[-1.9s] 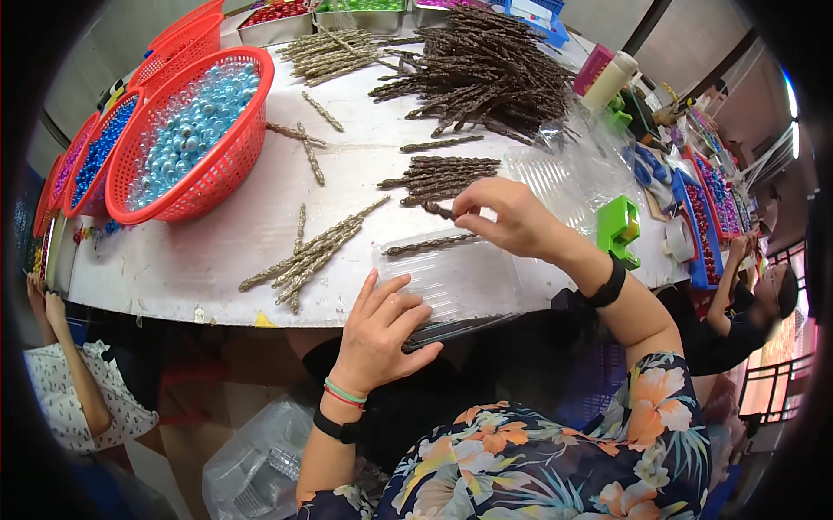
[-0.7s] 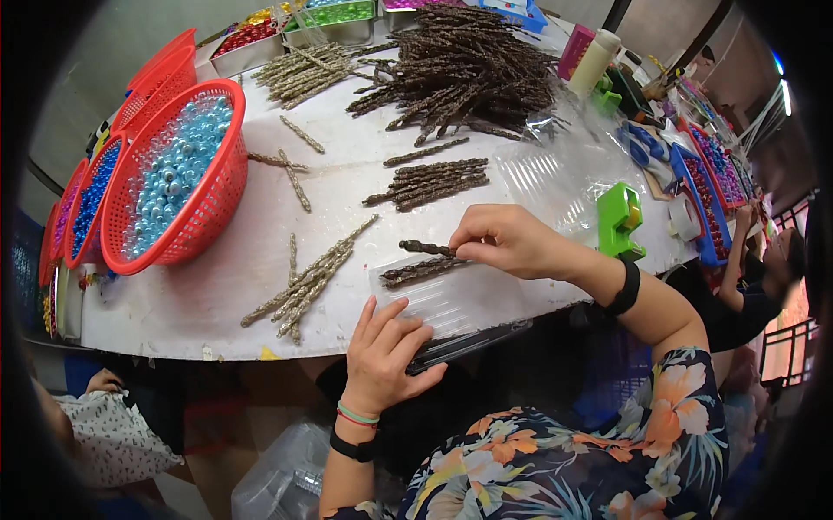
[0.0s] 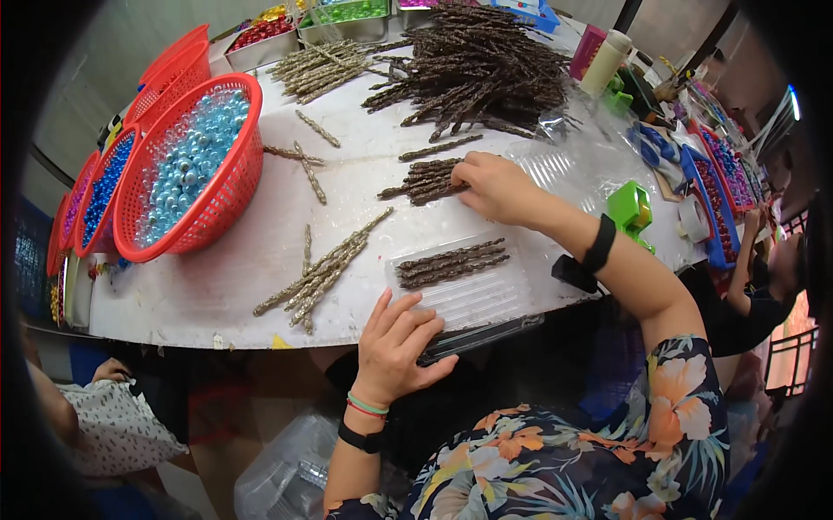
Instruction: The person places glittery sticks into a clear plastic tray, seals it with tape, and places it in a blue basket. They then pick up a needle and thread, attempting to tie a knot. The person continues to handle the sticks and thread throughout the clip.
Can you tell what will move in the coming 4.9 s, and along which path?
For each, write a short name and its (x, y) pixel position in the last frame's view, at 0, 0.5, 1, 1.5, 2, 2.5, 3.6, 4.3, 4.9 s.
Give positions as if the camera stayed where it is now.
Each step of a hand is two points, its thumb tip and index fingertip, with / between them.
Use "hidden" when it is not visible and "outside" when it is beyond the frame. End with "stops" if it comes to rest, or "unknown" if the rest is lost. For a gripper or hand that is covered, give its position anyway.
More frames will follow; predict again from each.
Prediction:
brown glitter stick: (449, 192) (460, 230) (446, 283) stops
brown glitter stick: hidden hidden hidden (437, 186) (451, 240) (442, 289) (452, 287) stops
brown glitter stick: hidden hidden hidden hidden hidden hidden (411, 213) (435, 255) (435, 255)
bunch of gold glitter sticks: (316, 278) (316, 278) (316, 278) (316, 278) (316, 278) (316, 278) (316, 278) (316, 278) (297, 294)
right hand: (460, 193)/(460, 188) (479, 231)/(475, 227) (472, 277)/(470, 272) (459, 187)/(459, 183) (480, 245)/(477, 242) (473, 285)/(472, 278) (473, 210)/(474, 204) (477, 245)/(478, 240) (329, 273)/(294, 270)

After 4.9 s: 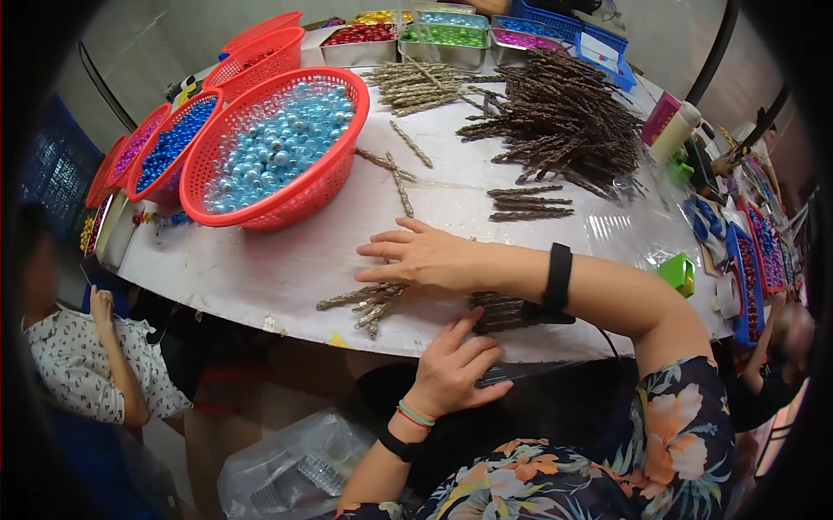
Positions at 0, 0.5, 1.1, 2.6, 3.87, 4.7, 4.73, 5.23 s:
clear plastic tray: (514, 325) (523, 322) (519, 319) (505, 314) (523, 324) (519, 322) (518, 324) (532, 319)
gold glitter stick: hidden (412, 265) (418, 244) (539, 301) (523, 318) stops
bunch of gold glitter sticks: (371, 298) (444, 278) (444, 278) (444, 278) (444, 278) (450, 266) (450, 266) (550, 308)
left hand: (506, 378)/(499, 352) (507, 378)/(499, 351) (499, 368)/(494, 349) (492, 366)/(485, 345) (506, 378)/(489, 352) (491, 374)/(487, 349) (491, 374)/(487, 350) (512, 370)/(493, 340)
right hand: (403, 285)/(371, 274) (476, 252)/(469, 239) (472, 247)/(477, 241) (591, 323)/(591, 313) (522, 268)/(523, 262) (489, 267)/(489, 262) (490, 267)/(490, 263) (600, 311)/(603, 300)

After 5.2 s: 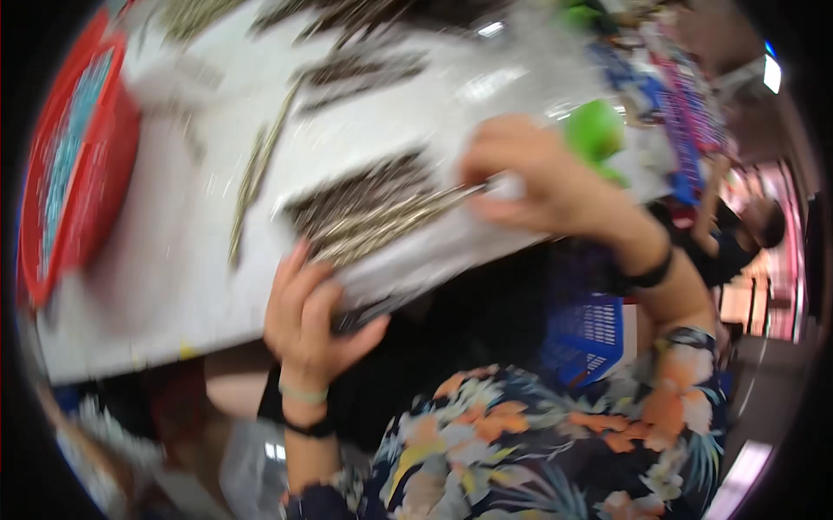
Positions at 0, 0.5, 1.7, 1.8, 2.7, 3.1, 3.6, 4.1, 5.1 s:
clear plastic tray: (384, 234) (363, 240) (352, 247) (356, 245) (346, 244) (334, 248) (341, 239) (346, 240) (357, 241)
bunch of gold glitter sticks: (391, 221) (390, 266) (355, 269) stops
gold glitter stick: (276, 134) (276, 134) (276, 134) (260, 177) (373, 283) (373, 280) stops
gold glitter stick: (246, 195) (246, 195) (246, 195) (246, 195) (246, 195) (246, 195) (234, 158) (399, 294) hidden
gold glitter stick: (142, 137) (142, 137) (142, 137) (142, 137) hidden hidden hidden hidden (121, 169)
left hand: (383, 309)/(337, 284) (390, 312)/(328, 288) (375, 318)/(334, 282) (376, 318)/(336, 282) (358, 320)/(321, 277) (363, 326)/(334, 294) (370, 320)/(336, 290) (372, 323)/(336, 289) (381, 320)/(339, 286)
right hand: (480, 199)/(479, 183) (464, 236)/(461, 222) (284, 169)/(267, 164) (273, 162)/(258, 159) (406, 270)/(389, 265) (330, 237)/(326, 230) (240, 194)/(240, 182) (429, 262)/(423, 258) (153, 171)/(143, 165)

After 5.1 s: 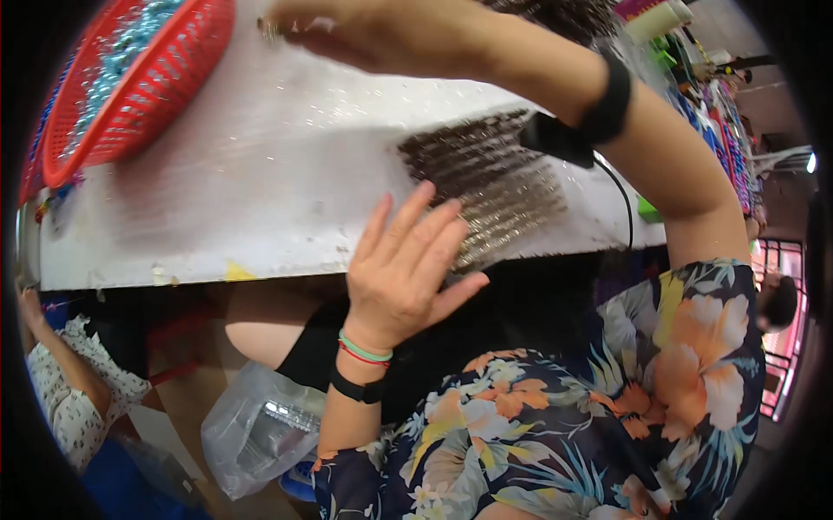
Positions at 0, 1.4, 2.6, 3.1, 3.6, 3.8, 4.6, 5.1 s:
clear plastic lid: hidden hidden hidden hidden (616, 130) (633, 126) (663, 46) (497, 18)
gold glitter stick: (269, 26) (501, 239) (501, 239) (501, 239) hidden hidden hidden hidden
gold glitter stick: hidden (275, 80) (493, 233) (507, 236) hidden hidden hidden hidden
left hand: (481, 270)/(457, 225) (483, 273)/(457, 235) (473, 271)/(445, 230) (466, 271)/(444, 254) (439, 268)/(428, 232) (425, 272)/(419, 231) (444, 275)/(422, 225) (485, 187)/(464, 81)
right hand: (310, 43)/(299, 33) (301, 70)/(279, 72) (533, 214)/(530, 206) (585, 199)/(580, 168) (597, 203)/(604, 175) (655, 175)/(661, 158) (717, 116)/(708, 109) (667, 182)/(667, 81)

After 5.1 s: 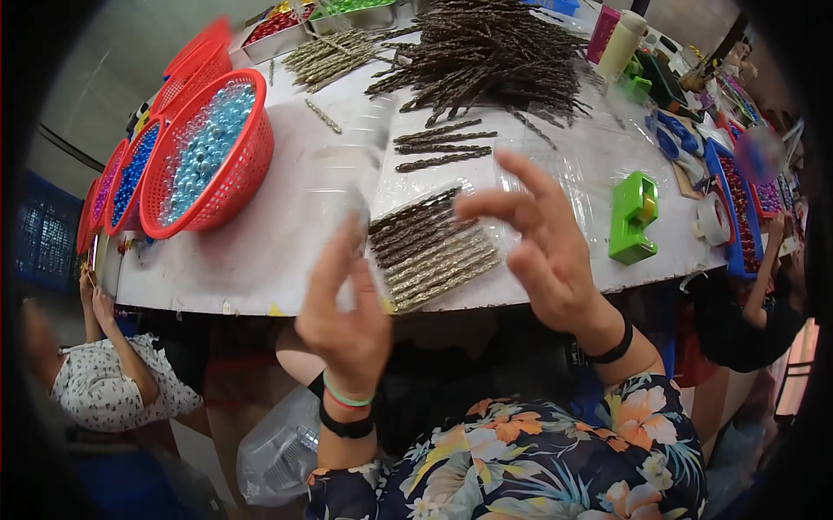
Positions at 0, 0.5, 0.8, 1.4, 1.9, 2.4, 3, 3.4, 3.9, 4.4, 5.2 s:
clear plastic tray: (432, 250) (432, 250) (422, 251) (434, 243) (512, 305) (577, 331) (597, 319) (602, 317) (605, 313) (600, 315) (603, 321)
clear plastic lid: (358, 175) (423, 238) (422, 246) (434, 239) (513, 302) (578, 329) (597, 317) (602, 315) (605, 311) (601, 314) (603, 321)
strip of clear tape: hidden hidden hidden hidden hidden (633, 233) (605, 322) (599, 328) (599, 335) (590, 311) (605, 313)
left hand: (365, 262)/(340, 218) (393, 274)/(347, 243) (388, 281)/(362, 245) (414, 252)/(383, 208) (484, 284)/(481, 239) (577, 305)/(579, 273) (592, 289)/(592, 262) (598, 286)/(599, 261) (602, 278)/(603, 254) (601, 282)/(602, 255) (601, 301)/(592, 261)
right hand: (497, 235)/(503, 151) (477, 201)/(484, 174) (482, 216)/(485, 195) (476, 220)/(481, 202) (562, 272)/(551, 234) (643, 223)/(637, 227) (589, 401)/(584, 404) (584, 401)/(575, 402) (577, 414)/(568, 417) (580, 351)/(596, 323) (652, 249)/(640, 250)

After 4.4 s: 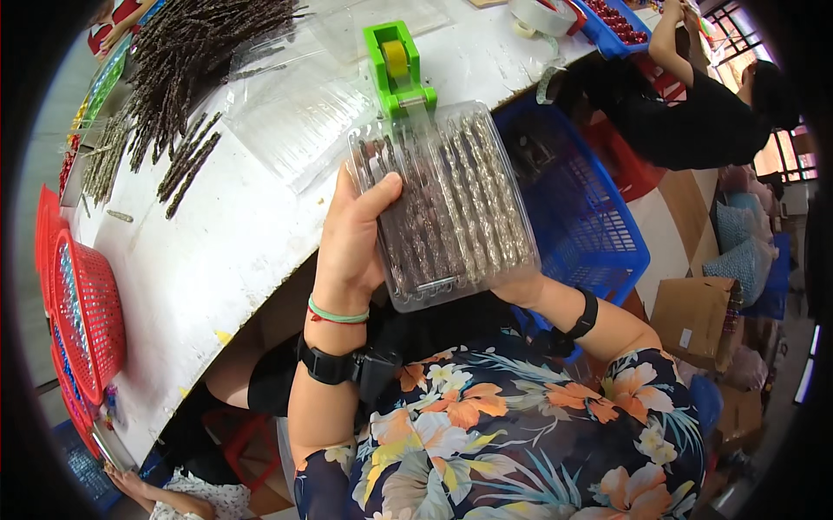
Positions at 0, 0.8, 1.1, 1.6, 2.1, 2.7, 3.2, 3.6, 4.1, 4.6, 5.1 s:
clear plastic tray: (442, 208) (434, 216) (436, 226) (442, 242) (437, 239) (432, 237) (435, 246) (427, 255) (418, 285) (434, 288) (443, 302)
clear plastic lid: (442, 205) (434, 218) (436, 228) (442, 243) (438, 240) (433, 238) (436, 247) (428, 256) (419, 285) (433, 289) (442, 302)
strip of clear tape: (436, 208) (430, 207) (426, 170) (432, 178) (435, 175) (433, 178) (433, 189) (425, 205) hidden hidden hidden
left hand: (398, 175)/(390, 141) (403, 201)/(379, 157) (407, 223)/(383, 179) (417, 251)/(394, 202) (416, 246)/(393, 201) (416, 250)/(392, 202) (417, 264)/(396, 218) (413, 274)/(395, 229) (421, 327)/(442, 307) (407, 322)/(432, 301) (400, 330)/(435, 308)
right hand: (456, 258)/(453, 216) (454, 86)/(445, 99) (429, 94)/(421, 111) (430, 100)/(422, 115) (434, 147)/(446, 150) (432, 145)/(439, 151) (432, 163)/(441, 166) (430, 188)/(436, 186) (443, 253)/(448, 227) (446, 274)/(432, 236) (450, 269)/(420, 245)

